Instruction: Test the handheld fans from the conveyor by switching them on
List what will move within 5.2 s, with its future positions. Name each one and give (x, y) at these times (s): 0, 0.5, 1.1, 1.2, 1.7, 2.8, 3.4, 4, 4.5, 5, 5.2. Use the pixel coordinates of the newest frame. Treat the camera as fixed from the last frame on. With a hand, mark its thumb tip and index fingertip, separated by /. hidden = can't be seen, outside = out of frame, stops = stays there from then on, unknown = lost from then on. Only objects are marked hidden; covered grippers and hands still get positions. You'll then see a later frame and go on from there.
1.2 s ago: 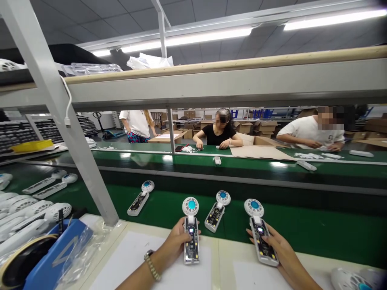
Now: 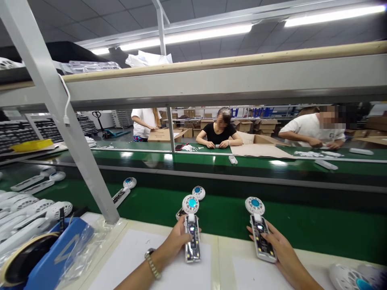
white handheld fan: (192, 229) (193, 230) (193, 229) (193, 229) (193, 229) (194, 230) (186, 231) (181, 200) (142, 197) stops
white handheld fan: (260, 229) (261, 229) (259, 229) (259, 229) (258, 229) (257, 230) (256, 244) (184, 200) stops
white handheld fan: hidden (386, 217) (386, 217) (386, 217) (386, 217) (386, 217) (386, 217) (386, 217) (386, 217) (348, 209) (326, 204)
white handheld fan: hidden hidden hidden hidden hidden outside outside outside (368, 191) (324, 172) (301, 168)
left hand: (195, 238)/(195, 218) (196, 239)/(196, 220) (196, 240)/(196, 219) (196, 240)/(196, 219) (195, 240)/(196, 220) (196, 242)/(196, 220) (187, 211)/(194, 217) (184, 189)/(176, 189) (232, 199)/(228, 198) unknown
right hand: (261, 228)/(260, 218) (262, 228)/(260, 219) (263, 228)/(260, 218) (263, 228)/(260, 218) (261, 228)/(260, 217) (261, 231)/(258, 217) (257, 217)/(249, 230) (288, 187)/(289, 187) unknown

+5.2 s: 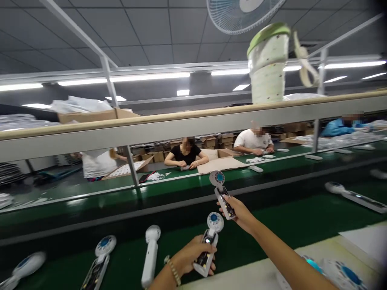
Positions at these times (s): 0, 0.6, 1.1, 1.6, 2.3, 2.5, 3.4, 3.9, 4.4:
white handheld fan: (209, 243) (146, 286) (146, 286) (147, 285) (149, 287) (148, 287) (152, 284) (155, 283) (156, 283)
white handheld fan: (223, 194) (188, 261) (190, 261) (190, 259) (193, 263) stops
left hand: (216, 246)/(212, 242) (166, 273)/(166, 268) outside/(165, 269) outside/(164, 270) outside/(165, 270) outside/(164, 269) outside/(165, 266) outside/(166, 267) outside/(167, 266)
right hand: (224, 196)/(221, 198) (198, 253)/(199, 247) (197, 259)/(203, 247) (199, 260)/(203, 246) (201, 259)/(203, 246) (200, 260)/(202, 246) (197, 260)/(204, 244) (199, 262)/(202, 244) (200, 264)/(201, 243)

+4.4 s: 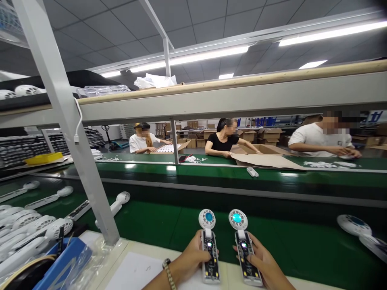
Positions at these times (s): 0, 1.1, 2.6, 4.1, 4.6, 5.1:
white handheld fan: (209, 246) (209, 245) (155, 211) stops
white handheld fan: (244, 246) (243, 245) (188, 222) stops
white handheld fan: (364, 236) (364, 236) (274, 240) (226, 259) (224, 259) (223, 258)
left hand: (210, 262)/(212, 236) (209, 262)/(211, 235) (224, 261)/(222, 238) unknown
right hand: (248, 249)/(244, 230) (249, 250)/(245, 232) (259, 232)/(265, 236) (230, 262)/(223, 246) unknown

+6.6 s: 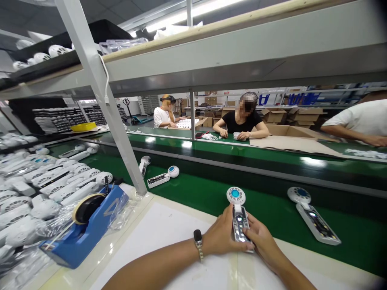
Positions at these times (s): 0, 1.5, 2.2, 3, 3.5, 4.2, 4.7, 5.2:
white handheld fan: (240, 217) (232, 203) (158, 184) stops
white handheld fan: (313, 215) (313, 215) (313, 215) (313, 215) (313, 215) (313, 215) (313, 215) (192, 181)
white handheld fan: hidden hidden (271, 236) (271, 236) (271, 236) (271, 236) (271, 236) (245, 209)
bunch of white handheld fans: hidden hidden outside (221, 276) (168, 252) (128, 236) (128, 221) (128, 221)
right hand: (242, 224)/(237, 208) (238, 209)/(239, 196) outside (224, 283)/(236, 248) unknown

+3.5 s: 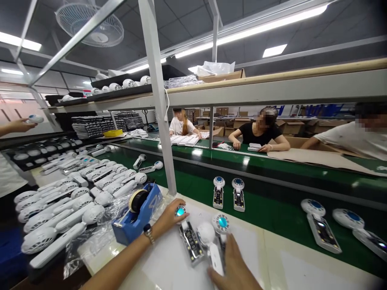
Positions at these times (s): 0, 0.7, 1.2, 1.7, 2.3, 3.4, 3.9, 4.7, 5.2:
white handheld fan: (238, 194) (238, 194) (238, 194) (219, 184) (240, 211) (244, 215) (245, 215) stops
white handheld fan: (320, 225) (320, 225) (320, 225) (280, 200) (278, 214) (278, 214) (277, 214) stops
bunch of white handheld fans: (206, 240) (173, 223) (185, 207) stops
left hand: (188, 214)/(187, 206) (161, 249)/(165, 221) (204, 201)/(204, 196) (226, 183)/(224, 185) (242, 216)/(239, 207) (247, 219)/(241, 209) (247, 220)/(241, 209) (248, 224)/(242, 208) (248, 224)/(242, 209)

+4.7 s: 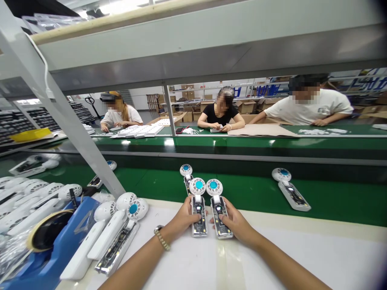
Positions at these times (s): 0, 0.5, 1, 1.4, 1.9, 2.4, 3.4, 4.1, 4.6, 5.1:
white handheld fan: (198, 207) (198, 207) (198, 208) (190, 231) (147, 229) stops
white handheld fan: (219, 208) (220, 208) (219, 209) (214, 244) (151, 248) (173, 230) stops
white handheld fan: (187, 177) (187, 177) (187, 177) (187, 177) (187, 177) (159, 173) (226, 191) (231, 194) stops
white handheld fan: (290, 189) (290, 189) (290, 189) (290, 189) (290, 189) (233, 186) (270, 204) (266, 200) stops
left hand: (203, 216)/(199, 198) (203, 216)/(199, 199) (203, 216)/(199, 199) (191, 216)/(195, 209) (152, 185)/(148, 184) (172, 167)/(171, 169) (224, 192)/(219, 184) (230, 198)/(224, 188) (230, 200)/(224, 188) (232, 202)/(225, 189)
right hand: (218, 213)/(217, 197) (218, 213)/(218, 197) (219, 214)/(218, 198) (217, 218)/(208, 218) (178, 221)/(177, 219) (224, 190)/(228, 187) (262, 201)/(258, 193) (261, 201)/(256, 192) (261, 203)/(257, 192) (260, 206)/(257, 193)

